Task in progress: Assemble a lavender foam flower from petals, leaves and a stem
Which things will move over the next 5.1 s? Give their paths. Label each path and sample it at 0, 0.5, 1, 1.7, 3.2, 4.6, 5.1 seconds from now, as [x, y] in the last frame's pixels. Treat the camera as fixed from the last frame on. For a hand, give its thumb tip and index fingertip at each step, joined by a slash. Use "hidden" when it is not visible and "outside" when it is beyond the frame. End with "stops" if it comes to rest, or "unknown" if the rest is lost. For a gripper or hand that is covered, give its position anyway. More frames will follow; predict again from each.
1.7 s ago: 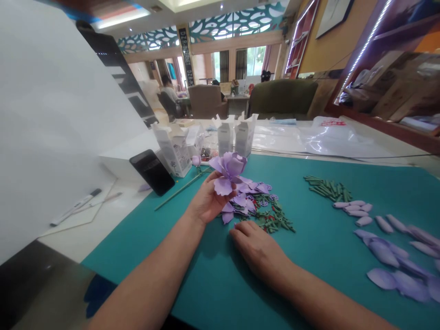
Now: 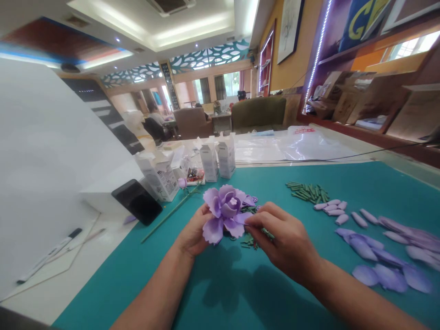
lavender flower head: [225, 211] [224, 209] [226, 207] [226, 206] [204, 188] [214, 194] [218, 195]
left hand: [224, 215]/[222, 205] [225, 210]/[222, 204] [226, 210]/[222, 203] [226, 208]/[223, 203] [207, 196]/[202, 195] [213, 201]/[209, 199] [214, 202]/[211, 201]
right hand: [251, 222]/[247, 229] [250, 224]/[246, 231] [249, 225]/[246, 233] [248, 225]/[244, 231] [231, 247]/[222, 245] [233, 249]/[233, 258] [238, 248]/[225, 245]

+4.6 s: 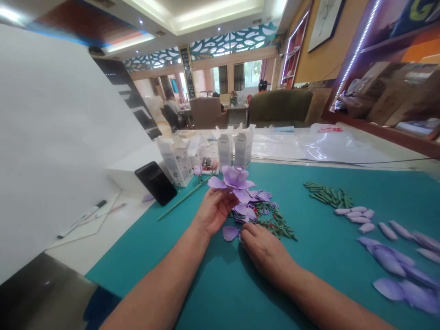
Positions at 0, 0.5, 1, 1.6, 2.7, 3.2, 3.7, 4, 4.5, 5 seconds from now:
lavender flower head: [233, 182] [237, 184] [238, 188] [237, 192] [249, 200] [250, 201] [252, 201] stops
lavender foam petal: hidden [242, 225] [244, 233] [264, 212] [261, 210] [262, 210] [263, 211] [263, 212] [263, 212] hidden
left hand: [231, 189]/[227, 188] [233, 190]/[229, 189] [233, 191]/[231, 189] [233, 195]/[229, 190] [246, 204]/[240, 199] [248, 204]/[240, 199] [250, 207]/[240, 200] [252, 206]/[241, 199] [253, 204]/[240, 202] [249, 202]/[245, 200]
right hand: [245, 238]/[245, 247] [250, 238]/[238, 234] [253, 236]/[245, 236] [273, 217]/[269, 221] [270, 216]/[264, 223] [271, 214]/[265, 222] [272, 215]/[267, 226] [273, 215]/[267, 227] [271, 216]/[266, 228] [270, 223]/[269, 229]

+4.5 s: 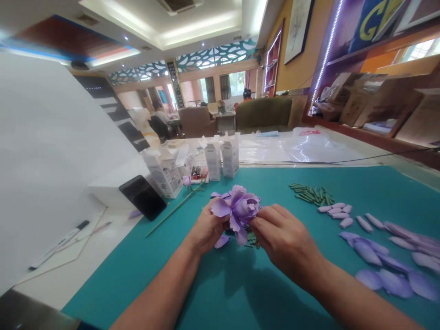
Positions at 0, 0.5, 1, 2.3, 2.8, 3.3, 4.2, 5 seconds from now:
lavender flower head: [238, 209] [238, 209] [245, 210] [249, 231] [246, 228] [232, 210] [243, 213] [264, 261]
left hand: [236, 212]/[226, 211] [234, 210]/[231, 208] [243, 218]/[233, 210] [245, 228]/[238, 218] [241, 225]/[237, 215] [230, 213]/[231, 206] [245, 221]/[235, 212] [258, 258]/[262, 243]
right hand: [254, 222]/[251, 235] [251, 230]/[252, 236] [245, 232]/[252, 242] [266, 207]/[254, 204] [266, 208]/[257, 208] [249, 231]/[247, 232] [246, 236]/[251, 242] [255, 228]/[242, 235]

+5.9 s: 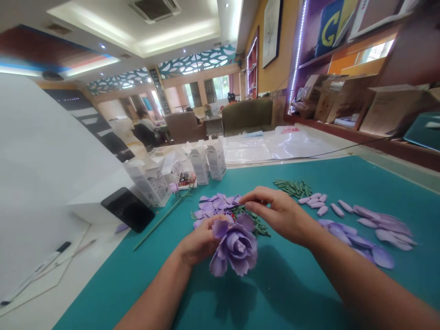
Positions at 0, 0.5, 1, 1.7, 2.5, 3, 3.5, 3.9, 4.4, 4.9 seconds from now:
lavender flower head: [234, 244] [230, 240] [215, 223] [210, 220] [215, 215] [214, 217] [209, 219] [204, 218] [208, 217] [213, 220]
left hand: [230, 235]/[226, 231] [224, 231]/[221, 228] [209, 215]/[215, 211] [202, 211]/[211, 208] [208, 213]/[215, 222] [209, 212]/[215, 221] unknown
right hand: [246, 203]/[238, 206] [241, 213]/[236, 218] [237, 212]/[240, 225] [230, 227]/[242, 240] [208, 250]/[207, 260] [208, 245]/[209, 262] [208, 250]/[208, 264] [213, 238]/[216, 250] [220, 229]/[219, 241] [230, 217]/[232, 224]

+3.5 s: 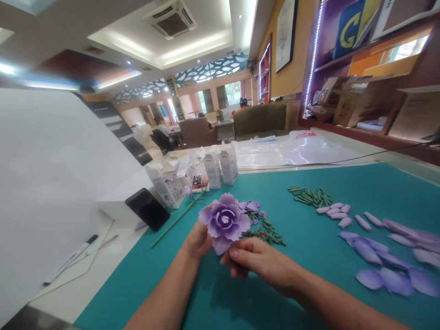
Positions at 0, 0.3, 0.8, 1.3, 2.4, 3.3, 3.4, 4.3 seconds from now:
lavender flower head: [225, 222] [220, 221] [222, 220] [227, 223] [233, 221] [249, 225] [250, 224] [258, 219]
green stem with bud: [179, 219] [179, 219] [179, 219] [179, 219] [179, 219] [179, 219] [172, 225] [173, 219]
right hand: [225, 253]/[224, 267] [228, 242]/[230, 254] [234, 233]/[233, 246] [245, 221]/[246, 229] unknown

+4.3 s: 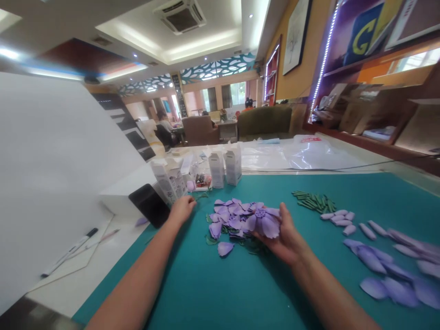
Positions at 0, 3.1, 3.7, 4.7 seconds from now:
lavender flower head: [263, 221] [255, 227] [255, 227] [275, 143]
green stem with bud: [175, 215] [170, 227] [170, 229] [218, 209]
left hand: [195, 203]/[196, 205] [205, 230]/[200, 234] [207, 231]/[202, 233] [233, 197]/[232, 204]
right hand: [276, 204]/[263, 207] [252, 215]/[248, 212] [253, 215]/[248, 212] [248, 220]/[240, 223]

